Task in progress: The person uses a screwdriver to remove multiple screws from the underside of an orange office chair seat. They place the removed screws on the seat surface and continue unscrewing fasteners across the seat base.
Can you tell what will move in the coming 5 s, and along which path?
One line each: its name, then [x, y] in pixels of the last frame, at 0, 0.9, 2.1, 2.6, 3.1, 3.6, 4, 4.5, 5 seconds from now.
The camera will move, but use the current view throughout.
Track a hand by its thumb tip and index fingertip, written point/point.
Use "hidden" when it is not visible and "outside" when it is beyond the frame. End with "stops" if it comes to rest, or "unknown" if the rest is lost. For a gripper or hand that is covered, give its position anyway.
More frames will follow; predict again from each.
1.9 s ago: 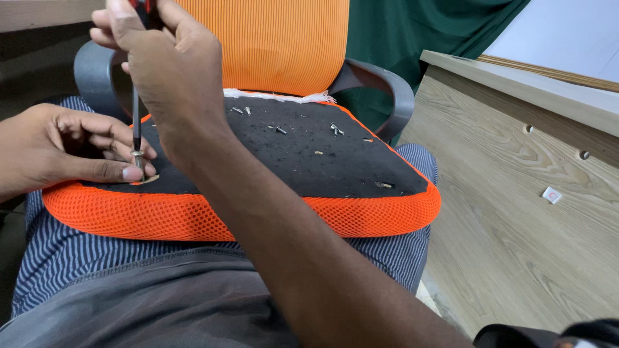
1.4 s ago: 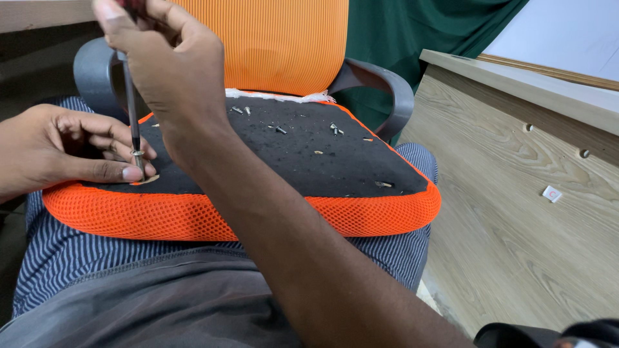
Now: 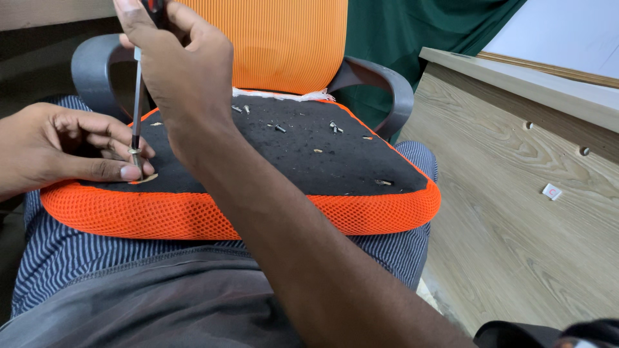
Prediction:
red and black screwdriver: [139, 50] [140, 52] [147, 52] [141, 51] [125, 49] [130, 49] stops
right hand: [130, 16]/[135, 32] [133, 17]/[133, 30] [139, 6]/[139, 24] [135, 17]/[142, 33] [117, 0]/[110, 7] outside [123, 8]/outside outside outside/[117, 2]

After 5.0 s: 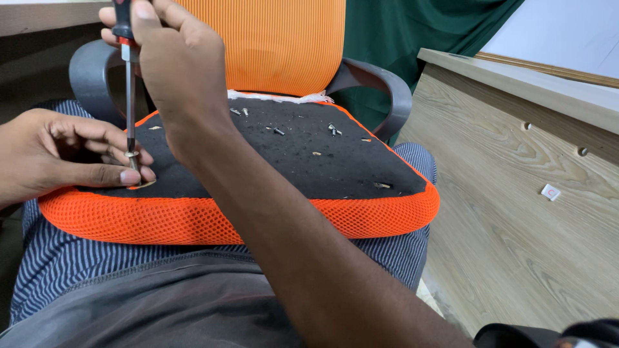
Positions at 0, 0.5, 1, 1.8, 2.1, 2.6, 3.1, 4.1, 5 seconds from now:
red and black screwdriver: [127, 49] [128, 49] [129, 47] [117, 44] [125, 46] [112, 42] [113, 43] [111, 45] [108, 44]
left hand: [121, 173]/[137, 159] [126, 166]/[129, 159] [127, 158]/[145, 158] stops
right hand: outside/[110, 1] [109, 10]/[114, 24] [119, 13]/[128, 33] [118, 2]/[104, 18] outside/[103, 6] [120, 2]/[98, 15] outside/[96, 6] [99, 12]/[107, 28] outside/[87, 4]

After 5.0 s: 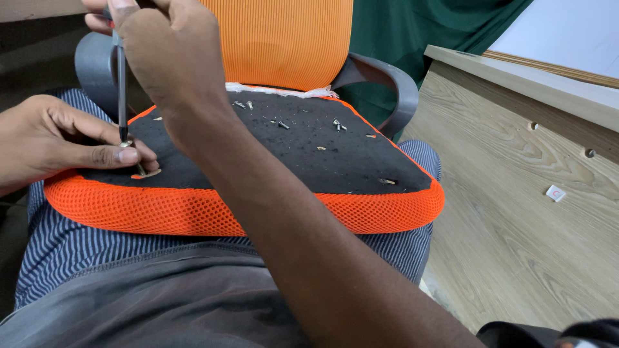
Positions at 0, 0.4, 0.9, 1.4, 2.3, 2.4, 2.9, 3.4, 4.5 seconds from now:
red and black screwdriver: [118, 36] [106, 36] [113, 32] [120, 40] [116, 38] [113, 36] [129, 29] [200, 24] [275, 128]
long silver screw: [136, 159] [135, 160] [136, 158] [138, 158] [135, 159] [135, 159] [136, 153] [164, 127] hidden
left hand: [129, 153]/[140, 154] [127, 155]/[138, 157] [124, 152]/[139, 153] [128, 152]/[146, 155] [129, 154]/[141, 154] [125, 151]/[138, 156] [129, 140]/[143, 147] [151, 130]/[165, 131] [217, 137]/[220, 127]
right hand: outside outside outside [108, 5]/[113, 19] [109, 6]/[119, 11] outside/[106, 1] outside [162, 32]/[179, 58] [266, 136]/[271, 114]

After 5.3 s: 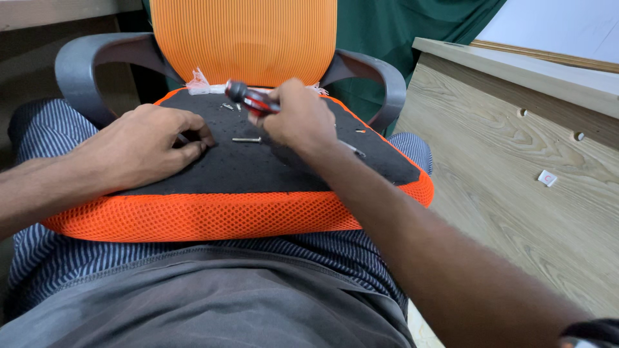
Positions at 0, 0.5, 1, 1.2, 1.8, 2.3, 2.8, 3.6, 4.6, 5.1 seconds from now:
red and black screwdriver: [278, 110] [357, 68] [395, 78] [404, 85] [402, 87] [395, 89] [389, 91] [386, 85] [390, 86] [384, 85]
left hand: [205, 148]/[206, 141] [344, 164]/[348, 154] [362, 171]/[358, 166] [358, 167]/[362, 160] [373, 175]/[364, 166] [371, 175]/[365, 165] [375, 164]/[365, 164] [382, 152]/[379, 157] [375, 140]/[385, 145] [376, 137]/[387, 139]
right hand: [250, 120]/[271, 106] [320, 41]/[335, 70] [374, 33]/[407, 44] [395, 27]/[417, 37] [388, 25]/[407, 35] [376, 37]/[404, 43] [400, 30]/[387, 38] [408, 49]/[373, 53] [412, 44]/[383, 56] [407, 53]/[380, 59]

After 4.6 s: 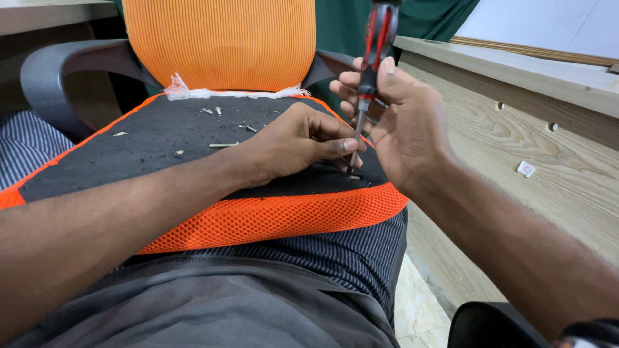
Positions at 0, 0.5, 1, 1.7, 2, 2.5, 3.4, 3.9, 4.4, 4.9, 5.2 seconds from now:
left hand: [354, 145]/[365, 150] [355, 142]/[366, 143] [351, 138]/[366, 138] [352, 142]/[362, 145] [345, 138]/[367, 137] [328, 83]/[360, 136] [333, 86]/[360, 142] [332, 84]/[360, 143] [357, 137]/[365, 147] [357, 149]/[360, 156] [360, 149]/[363, 154]
right hand: [384, 50]/[358, 62] [379, 59]/[354, 65] [375, 61]/[357, 60] [372, 59]/[358, 67] [391, 53]/[365, 68] [383, 51]/[364, 58] [384, 50]/[364, 54] [360, 55]/[360, 58] [393, 60]/[368, 54] [399, 43]/[368, 51] [391, 42]/[366, 54]

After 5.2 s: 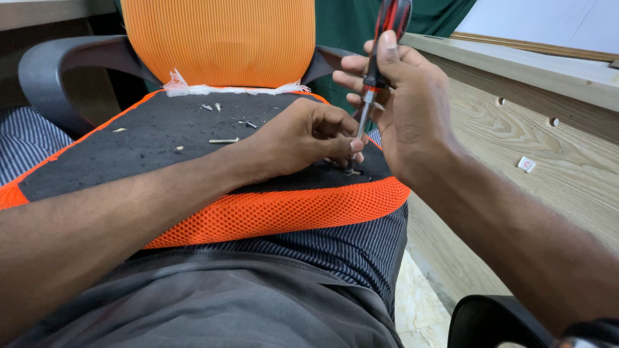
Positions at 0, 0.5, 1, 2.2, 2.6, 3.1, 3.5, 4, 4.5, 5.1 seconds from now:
left hand: [360, 145]/[363, 150] [359, 142]/[363, 146] [359, 140]/[365, 147] [359, 140]/[361, 151] [358, 137]/[361, 149] [358, 139]/[360, 151] [358, 138]/[359, 151] [356, 126]/[354, 151] [351, 122]/[355, 148] [350, 134]/[358, 147]
right hand: [391, 36]/[366, 49] [393, 35]/[368, 45] [379, 40]/[363, 48] [393, 36]/[365, 37] [396, 33]/[366, 39] [381, 36]/[364, 45] [378, 35]/[362, 44] [386, 34]/[364, 43] [397, 31]/[366, 39] [374, 30]/[356, 42]

